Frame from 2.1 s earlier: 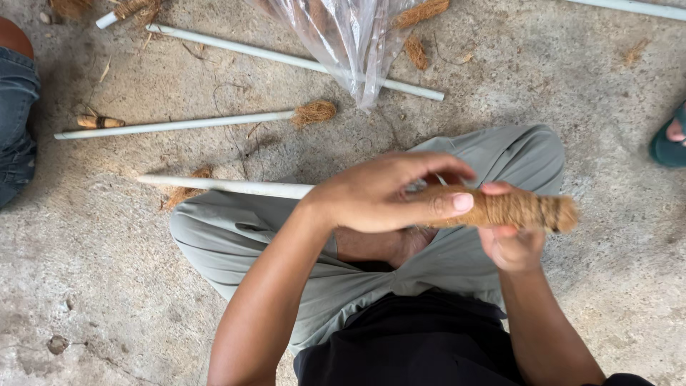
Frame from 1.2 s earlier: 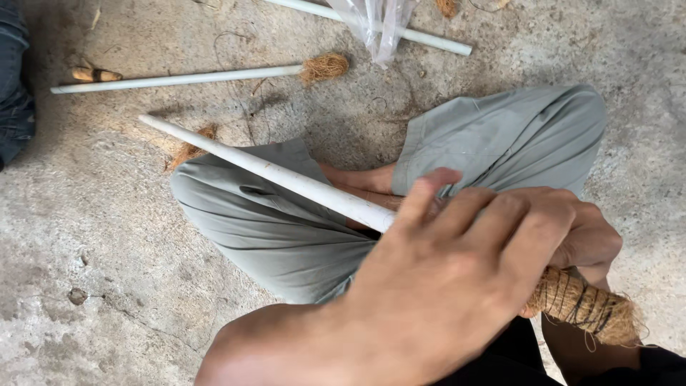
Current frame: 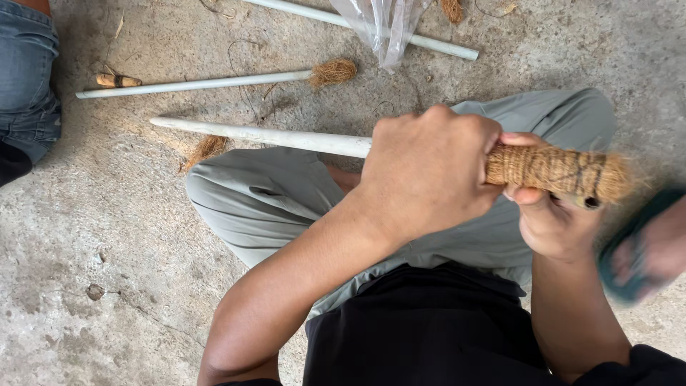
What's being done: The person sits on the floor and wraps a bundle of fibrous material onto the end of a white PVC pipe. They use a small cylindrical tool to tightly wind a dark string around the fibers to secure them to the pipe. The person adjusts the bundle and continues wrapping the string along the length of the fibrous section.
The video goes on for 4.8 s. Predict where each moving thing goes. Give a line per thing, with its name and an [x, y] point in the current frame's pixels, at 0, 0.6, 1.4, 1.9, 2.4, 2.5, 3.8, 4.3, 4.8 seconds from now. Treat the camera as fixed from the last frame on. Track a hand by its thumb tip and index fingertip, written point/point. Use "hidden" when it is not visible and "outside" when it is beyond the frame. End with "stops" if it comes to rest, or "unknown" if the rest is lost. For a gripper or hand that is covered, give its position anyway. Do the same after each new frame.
white PVC pipe wrapped with coir fiber: [381, 149] [374, 137] [357, 159] [355, 170] [361, 181] [361, 183] [338, 150] [335, 159] [327, 143]
small bamboo spool of dark string: [568, 198] [542, 150] [473, 189] [515, 121] [496, 119] [495, 125] [487, 148] [492, 138] [473, 187]
left hand: [490, 172]/[473, 166] [492, 146]/[459, 132] [470, 174]/[462, 173] [470, 186]/[459, 195] [482, 189]/[468, 195] [483, 185]/[460, 205] [451, 188]/[428, 163] [464, 177]/[435, 157] [429, 134]/[415, 119]
right hand: [525, 201]/[525, 150] [533, 137]/[509, 161] [472, 191]/[478, 169] [479, 136]/[524, 146] [460, 131]/[502, 154] [462, 137]/[500, 159] [474, 135]/[464, 154] [490, 122]/[470, 145] [455, 158]/[445, 182]

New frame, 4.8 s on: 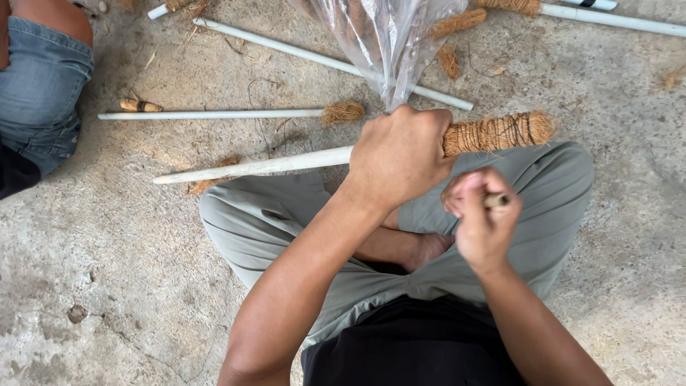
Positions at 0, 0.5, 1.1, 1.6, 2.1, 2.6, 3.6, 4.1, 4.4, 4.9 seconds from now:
white PVC pipe wrapped with coir fiber: [354, 154] [339, 162] [354, 187] [361, 188] [363, 183] [345, 158] [322, 148] [318, 168] [343, 183] [366, 204]
small bamboo spool of dark string: [488, 202] [434, 230] [487, 135] [495, 134] [480, 170] [489, 143] [461, 196] [432, 209] [470, 168] [497, 162]
left hand: [448, 153]/[436, 140] [436, 158]/[432, 149] [463, 206]/[457, 208] [468, 213]/[460, 211] [470, 207]/[460, 200] [441, 157]/[433, 146] [411, 131]/[410, 104] [428, 159]/[421, 158] [457, 202]/[448, 196] [466, 226]/[456, 217]
right hand: [473, 174]/[461, 196] [417, 225]/[449, 235] [465, 147]/[517, 160] [471, 146]/[501, 164] [465, 161]/[474, 182] [476, 131]/[478, 161] [451, 178]/[443, 204] [438, 189]/[454, 202] [462, 169]/[475, 169] [465, 168]/[482, 191]

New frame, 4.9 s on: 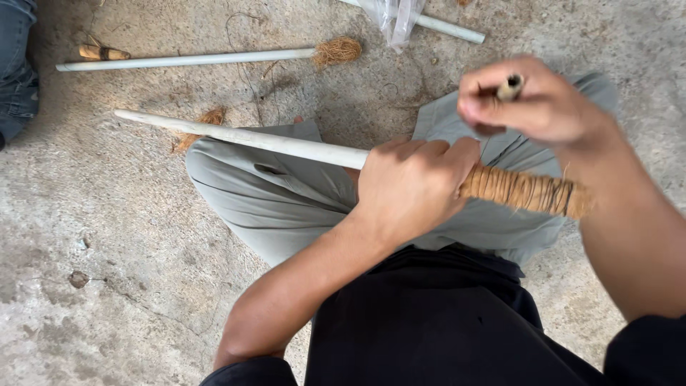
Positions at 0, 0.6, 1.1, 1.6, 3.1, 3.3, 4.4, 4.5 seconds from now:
white PVC pipe wrapped with coir fiber: [354, 159] [352, 160] [353, 160] [360, 167] [332, 147] [306, 159] [374, 158] [381, 160]
small bamboo spool of dark string: [504, 96] [471, 211] [453, 211] [469, 205] [460, 136] [446, 152] [507, 129] [522, 119]
left hand: [468, 174]/[456, 165] [450, 247]/[440, 205] [436, 240]/[446, 206] [441, 219]/[438, 225] [410, 119]/[396, 95] [376, 111]/[360, 115] [487, 188]/[477, 185] [491, 190]/[480, 188]
right hand: [465, 107]/[486, 133] [458, 198]/[455, 229] [430, 209]/[424, 232] [438, 197]/[454, 232] [452, 110]/[437, 148] [424, 126]/[426, 167] [486, 149]/[541, 153] [495, 143]/[557, 138]

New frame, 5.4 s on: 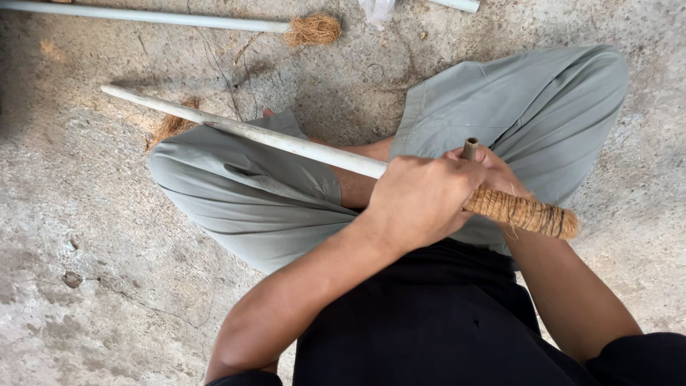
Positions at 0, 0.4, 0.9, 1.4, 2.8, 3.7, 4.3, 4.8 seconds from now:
white PVC pipe wrapped with coir fiber: [352, 162] [326, 129] [315, 114] [330, 89] [370, 167] [353, 79] [272, 140] [311, 153]
small bamboo spool of dark string: [469, 155] [470, 129] [473, 125] [422, 180] [507, 115] [472, 180] [419, 183] [457, 78]
left hand: [466, 200]/[465, 185] [459, 152]/[438, 136] [422, 108]/[408, 101] [428, 67]/[414, 57] [482, 181]/[466, 182] [461, 69]/[440, 45] [400, 120]/[395, 117] [439, 168]/[429, 176]
right hand: [454, 169]/[452, 167] [468, 127]/[453, 149] [466, 104]/[453, 121] [387, 171]/[419, 177] [479, 123]/[497, 151] [423, 167]/[436, 162] [413, 187]/[428, 167] [406, 101]/[439, 100]

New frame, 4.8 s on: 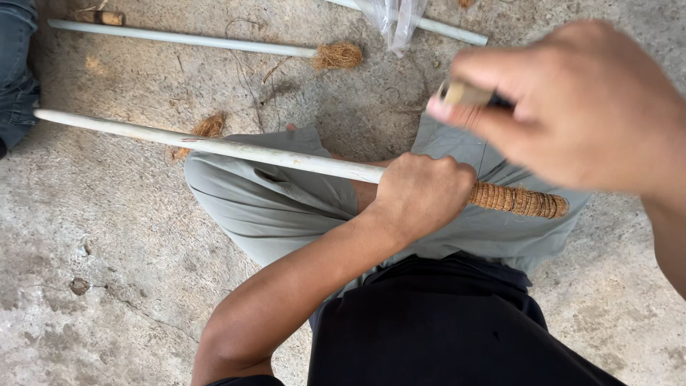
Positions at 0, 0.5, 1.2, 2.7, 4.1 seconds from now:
white PVC pipe wrapped with coir fiber: [332, 167] [354, 172] [359, 112] [303, 96] [345, 159]
small bamboo spool of dark string: [482, 98] [494, 33] [506, 123] [407, 187] [490, 52]
left hand: [453, 185]/[444, 192] [470, 191]/[454, 193] [450, 115]/[437, 98] [391, 67]/[379, 69] [452, 198]/[434, 188]
right hand: [437, 116]/[463, 117] [460, 53]/[480, 75] [517, 103]/[488, 103] [375, 194]/[400, 191] [451, 68]/[486, 99]

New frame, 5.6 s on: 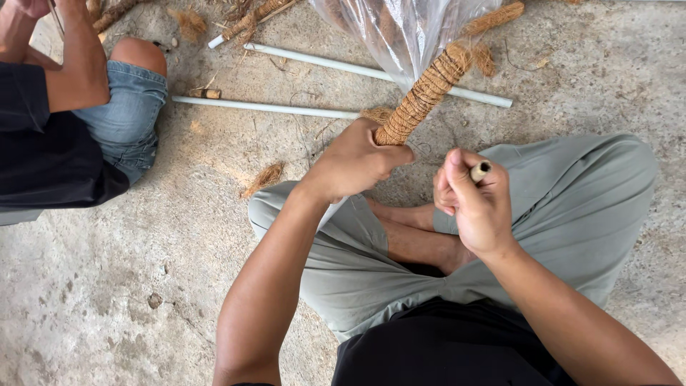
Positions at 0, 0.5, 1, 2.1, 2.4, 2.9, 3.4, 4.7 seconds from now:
white PVC pipe wrapped with coir fiber: [359, 175] [343, 171] [346, 178] [325, 202] [319, 201] [311, 210] [316, 212] [331, 213]
small bamboo spool of dark string: [474, 177] [473, 175] [486, 173] [461, 176] [451, 184] [412, 205] [388, 151] [396, 138]
left hand: [413, 155]/[393, 143] [399, 143]/[384, 146] [419, 139]/[392, 119] [416, 157]/[398, 124] [406, 163]/[387, 139] [402, 165]/[387, 159] [425, 198]/[403, 189] [417, 203]/[380, 187]
right hand: [455, 156]/[447, 190] [454, 155]/[448, 188] [465, 153]/[462, 187] [438, 162]/[442, 192] [426, 170]/[434, 201] [397, 204]/[422, 213] [380, 157]/[405, 153] [377, 155]/[411, 161]

